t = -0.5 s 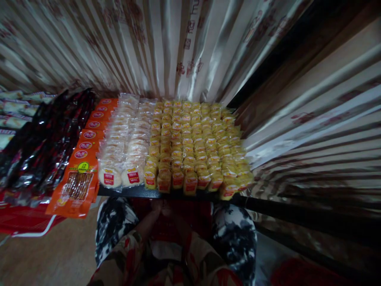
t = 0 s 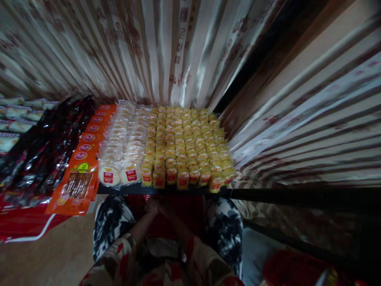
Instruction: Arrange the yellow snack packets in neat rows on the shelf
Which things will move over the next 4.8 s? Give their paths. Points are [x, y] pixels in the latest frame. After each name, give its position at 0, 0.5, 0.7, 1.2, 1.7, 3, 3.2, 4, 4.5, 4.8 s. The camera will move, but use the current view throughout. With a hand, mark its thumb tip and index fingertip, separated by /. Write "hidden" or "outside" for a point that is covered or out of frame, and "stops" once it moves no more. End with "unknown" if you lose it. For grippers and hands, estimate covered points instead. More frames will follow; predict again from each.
yellow snack packet with red label: hidden hidden hidden [165, 219] [163, 216] [171, 184] [171, 183] [170, 181] stops
left hand: [163, 200]/[160, 200] [167, 206]/[166, 212] [166, 210]/[165, 214] [167, 228]/[165, 217] [162, 221]/[162, 211] [167, 191]/[166, 180] [167, 191]/[166, 179] [169, 191]/[170, 183] stops

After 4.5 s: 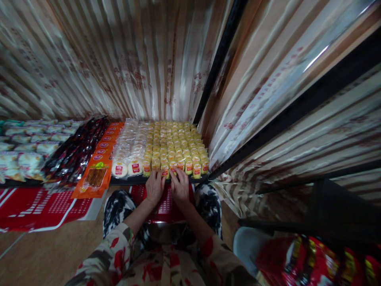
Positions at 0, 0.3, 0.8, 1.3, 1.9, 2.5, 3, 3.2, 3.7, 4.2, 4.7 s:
left hand: [164, 176]/[164, 171] [164, 176]/[165, 171] [164, 175]/[165, 171] [165, 178]/[166, 173] [162, 176]/[162, 174] [162, 175]/[162, 173] [161, 177]/[163, 175] [155, 177]/[156, 171] [155, 178]/[153, 168] stops

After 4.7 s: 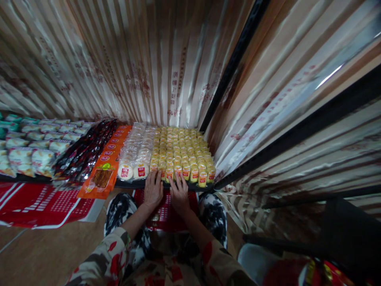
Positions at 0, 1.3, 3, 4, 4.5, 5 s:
right hand: [174, 188]/[169, 177] [173, 188]/[169, 177] [161, 221]/[163, 221] unknown

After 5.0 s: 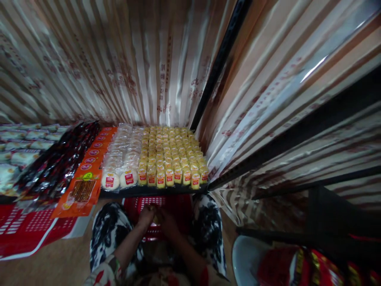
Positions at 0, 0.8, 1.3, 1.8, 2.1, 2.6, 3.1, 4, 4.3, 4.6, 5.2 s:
yellow snack packet with red label: [155, 213] [171, 209] [174, 210] [181, 199] [178, 185] [178, 182] [178, 180] stops
left hand: [155, 209]/[153, 209] [166, 206]/[162, 207] [173, 216]/[165, 217] [174, 209]/[172, 210] [171, 200]/[173, 197] [174, 198]/[178, 189] [174, 197]/[178, 187] [177, 200]/[180, 186] [177, 198]/[181, 184] [178, 198]/[181, 184] [175, 200]/[179, 184]

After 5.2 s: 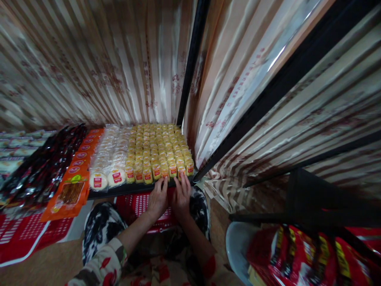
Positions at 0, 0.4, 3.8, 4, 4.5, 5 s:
yellow snack packet with red label: hidden hidden hidden [153, 211] [155, 206] [164, 202]
right hand: [177, 190]/[174, 177] [179, 187]/[180, 173] [154, 213]/[150, 211] [153, 212]/[151, 212] [163, 205]/[165, 197] [169, 201]/[174, 185]

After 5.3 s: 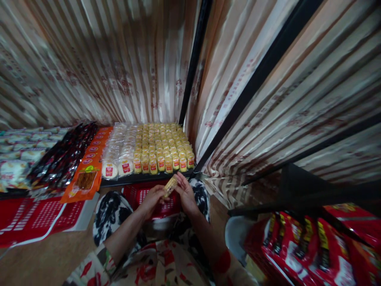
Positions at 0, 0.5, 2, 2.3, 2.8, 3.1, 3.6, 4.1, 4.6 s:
yellow snack packet with red label: [170, 186] [172, 186] [175, 181] [178, 173] [177, 168] stops
left hand: [167, 192]/[167, 190] [171, 193]/[169, 188] [171, 182]/[169, 174] [172, 178]/[174, 170] [173, 177]/[173, 167] [173, 177]/[173, 167] [174, 180]/[175, 169] [175, 181]/[177, 170] [176, 181]/[178, 171]
right hand: [174, 186]/[178, 174] [175, 186]/[175, 180] [174, 185]/[176, 178] [178, 178]/[181, 171] [176, 173]/[181, 169] [176, 172]/[180, 167] [177, 173]/[180, 166] [182, 175]/[182, 167] [183, 176]/[180, 166]

